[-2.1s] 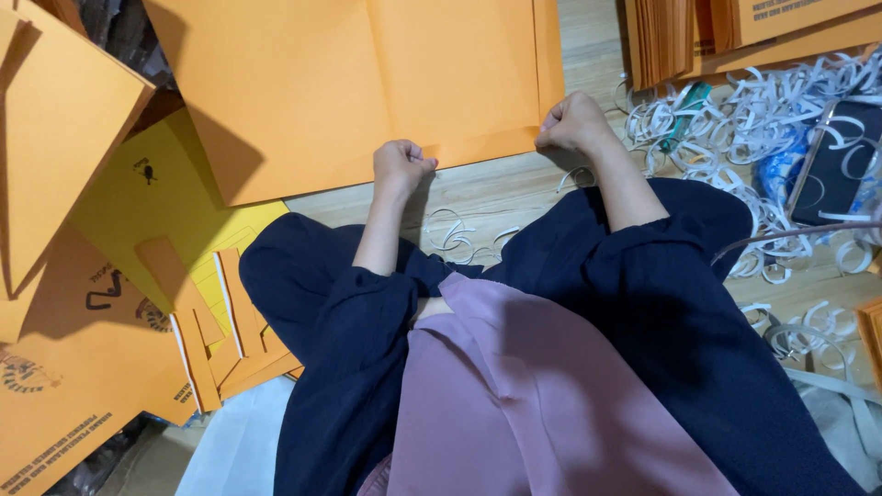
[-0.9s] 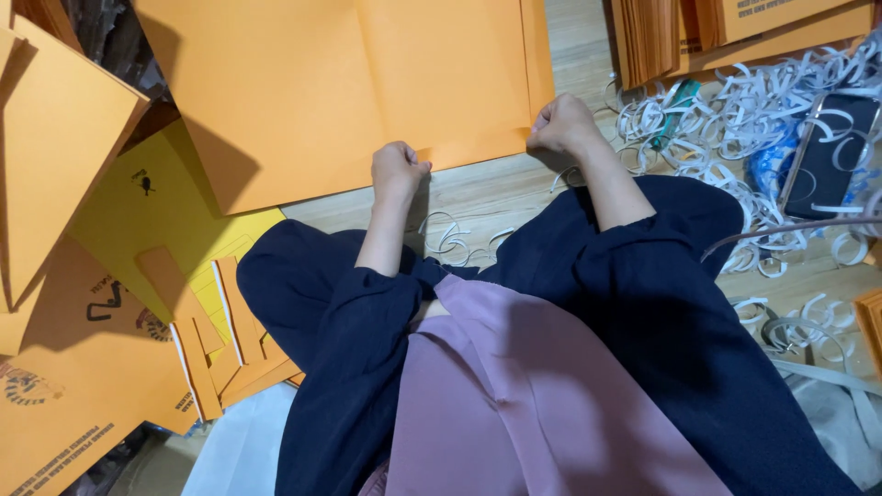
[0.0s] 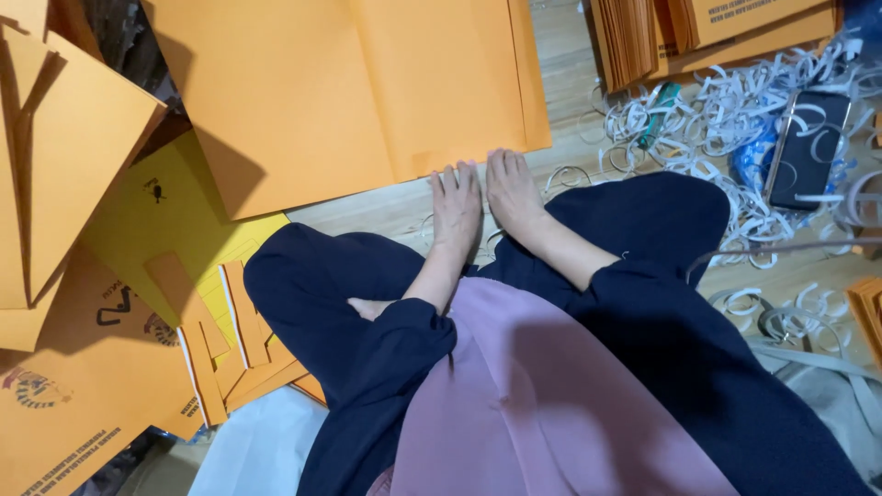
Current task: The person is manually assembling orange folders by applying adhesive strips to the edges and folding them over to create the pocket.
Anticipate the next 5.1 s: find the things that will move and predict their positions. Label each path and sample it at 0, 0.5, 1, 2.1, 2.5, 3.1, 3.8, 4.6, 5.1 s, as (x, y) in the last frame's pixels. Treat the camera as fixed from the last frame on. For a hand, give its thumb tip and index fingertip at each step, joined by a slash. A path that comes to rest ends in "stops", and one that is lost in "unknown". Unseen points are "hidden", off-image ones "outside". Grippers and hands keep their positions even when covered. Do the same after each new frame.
orange printed folder: (369, 80) (359, 74) (359, 43) (430, 47) (420, 94) (401, 73) (401, 82) (407, 73) (407, 72)
left hand: (464, 185)/(466, 165) (424, 198)/(415, 180) (286, 168)/(277, 195) (395, 145)/(376, 127) (385, 167)/(367, 157) (465, 147)/(454, 107) (365, 26)/outside (354, 29)/outside (355, 29)/outside
right hand: (491, 177)/(491, 155) (513, 171)/(518, 158) (524, 117)/(529, 94) (502, 138)/(526, 124) (496, 155)/(526, 130) (473, 125)/(476, 78) (429, 16)/outside (428, 40)/outside (417, 63)/(431, 11)

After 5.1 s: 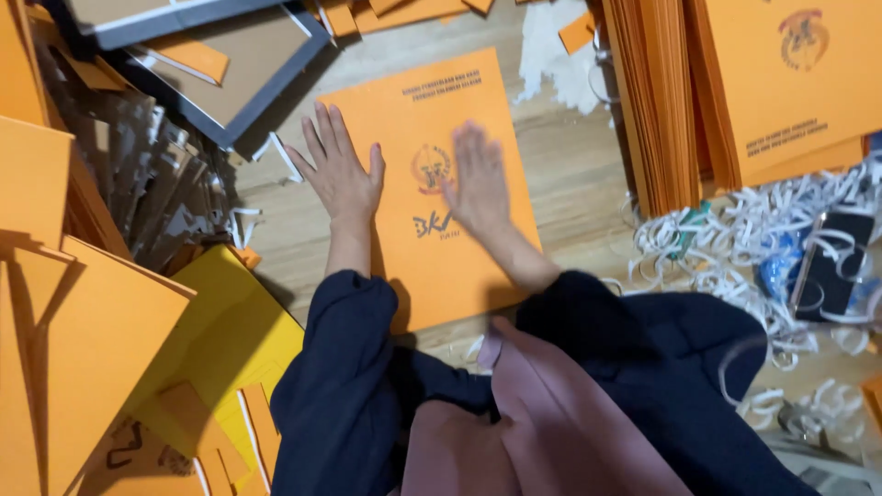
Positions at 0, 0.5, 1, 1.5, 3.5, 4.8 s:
orange printed folder: (430, 190) (431, 188) (434, 194) (437, 214) hidden outside
left hand: (377, 149)/(336, 111) (374, 159)/(335, 126) (425, 289)/(380, 260) (433, 330)/(386, 317) unknown
right hand: (441, 182)/(456, 136) (445, 253)/(452, 206) (444, 257)/(449, 211) (447, 271)/(451, 222) (742, 125)/(745, 123) (419, 322)/(408, 288)

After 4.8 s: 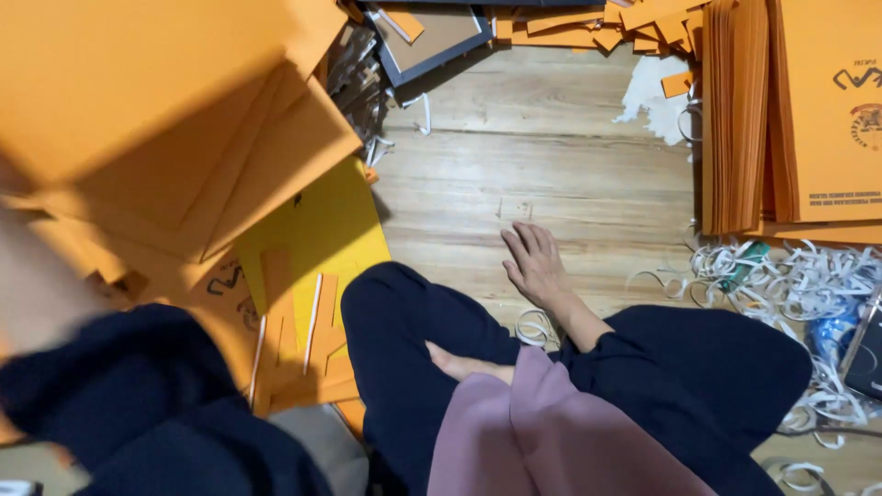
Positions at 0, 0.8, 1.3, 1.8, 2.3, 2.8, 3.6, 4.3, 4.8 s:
orange printed folder: (131, 76) (218, 84) (248, 96) (274, 107) (287, 93) (319, 112) (282, 94) (245, 76) (245, 76)
orange printed folder: (843, 110) (843, 110) (843, 110) (843, 110) (843, 110) (843, 110) outside outside (593, 119)
left hand: (42, 71)/(20, 68) (256, 101)/(223, 50) (305, 115)/(284, 111) (327, 104)/(306, 72) (306, 102)/(297, 107) (380, 98)/(373, 51) (500, 228)/(490, 198) (522, 221)/(516, 199) (500, 175)/(489, 159)
right hand: (501, 264)/(501, 232) (542, 278)/(543, 253) outside (724, 321)/(728, 308) (652, 277)/(653, 264) (707, 204)/(705, 198) outside outside (718, 162)/(765, 133)

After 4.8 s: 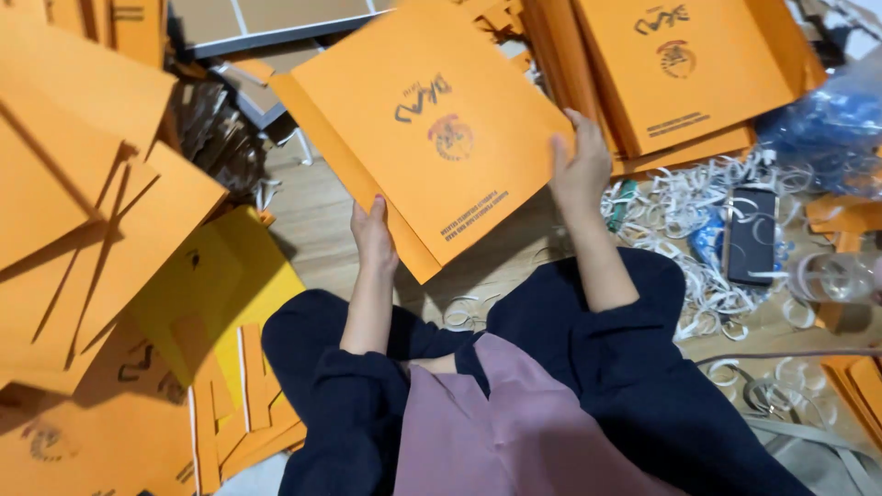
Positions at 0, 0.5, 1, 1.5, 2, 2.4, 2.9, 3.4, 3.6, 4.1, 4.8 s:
orange printed folder: (434, 131) (394, 170) (424, 150) (425, 145) (460, 163) (458, 161) (454, 160) (448, 151) (444, 148) (425, 126) (446, 142)
left hand: (380, 198)/(368, 186) (350, 211)/(339, 196) (341, 213)/(318, 192) (328, 201)/(318, 172) (354, 167)/(330, 136) (357, 161)/(327, 129) (342, 141)/(314, 108) (344, 222)/(318, 188) (347, 260)/(323, 227) (360, 273)/(340, 250) (353, 270)/(334, 226)
right hand: (544, 144)/(569, 112) (452, 218)/(450, 205) (556, 172)/(563, 159) (509, 167)/(515, 122) (390, 227)/(386, 189) (390, 228)/(385, 190) (392, 230)/(384, 192) (386, 229)/(375, 191) (384, 226)/(373, 188) (376, 194)/(365, 157) (506, 191)/(550, 187)

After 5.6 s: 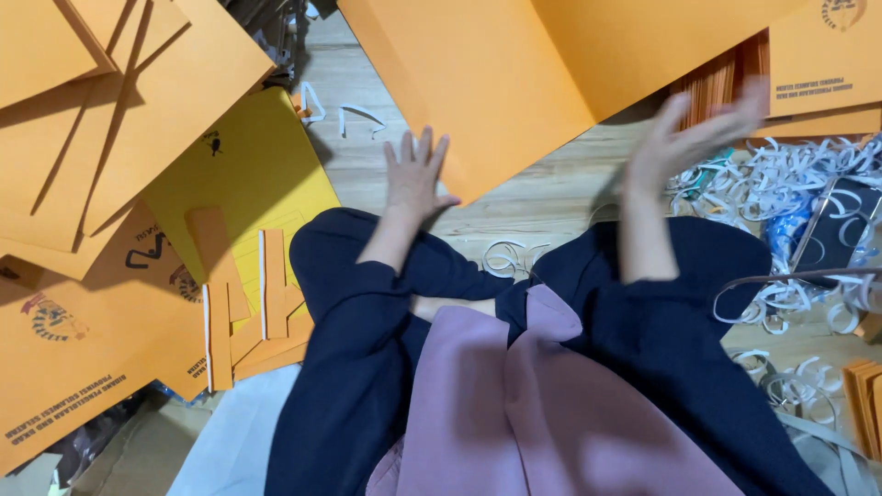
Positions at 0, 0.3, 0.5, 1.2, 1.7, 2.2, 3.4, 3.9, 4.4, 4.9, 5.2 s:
orange printed folder: (558, 55) (577, 57) (570, 54) (537, 79) (530, 84) (533, 88) (551, 50) (551, 44) (542, 30) (535, 21) (537, 18)
left hand: (459, 201)/(446, 139) (478, 184)/(480, 152) (478, 189)/(476, 161) (484, 173)/(475, 162) (477, 174)/(474, 162) (479, 175)/(474, 161) (450, 158)/(401, 99) (418, 117)/(365, 63) (432, 179)/(428, 153) (448, 181)/(441, 169) (459, 209)/(438, 159)
right hand: (666, 91)/(728, 84) (494, 213)/(514, 185) (503, 213)/(517, 202) (509, 200)/(523, 193) (491, 207)/(482, 186) (525, 235)/(515, 214) (471, 230)/(466, 188) (467, 226)/(463, 185) (468, 186)/(439, 157) (432, 122)/(397, 96) (415, 106)/(395, 69)

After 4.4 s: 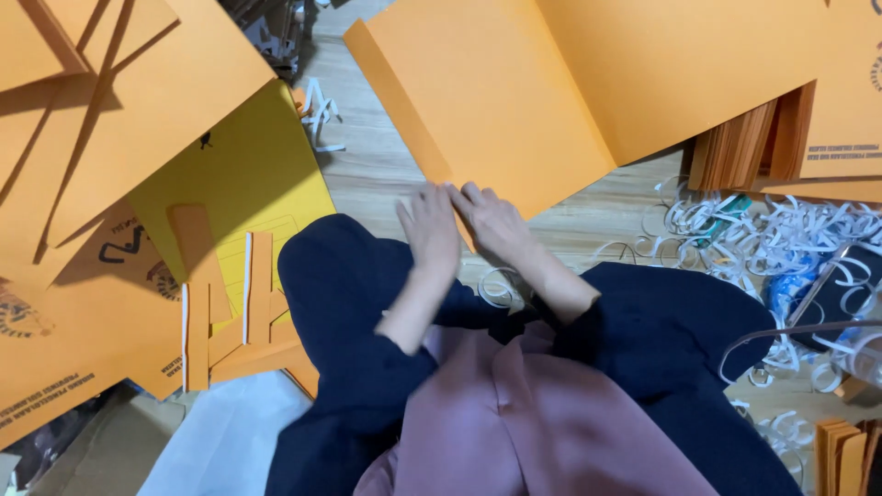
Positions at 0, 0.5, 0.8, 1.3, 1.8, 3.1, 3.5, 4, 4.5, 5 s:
orange printed folder: (572, 69) (566, 58) (569, 55) (571, 82) (478, 85) (485, 97) (487, 92) (483, 71) (482, 77) (483, 89)
left hand: (439, 207)/(437, 180) (455, 211)/(449, 198) (464, 239)/(447, 186) (423, 150)/(425, 148) (476, 223)/(468, 214) (446, 198)/(435, 191) (416, 205)/(400, 193) (399, 211)/(383, 210) (398, 210)/(382, 213) (389, 213)/(378, 210)
right hand: (476, 219)/(449, 186) (445, 147)/(411, 116) (428, 130)/(412, 90) (480, 266)/(496, 257) (599, 203)/(604, 204) (507, 246)/(535, 198) (519, 243)/(554, 199) (530, 235)/(571, 196) (544, 228)/(590, 196) (547, 229)/(594, 198)

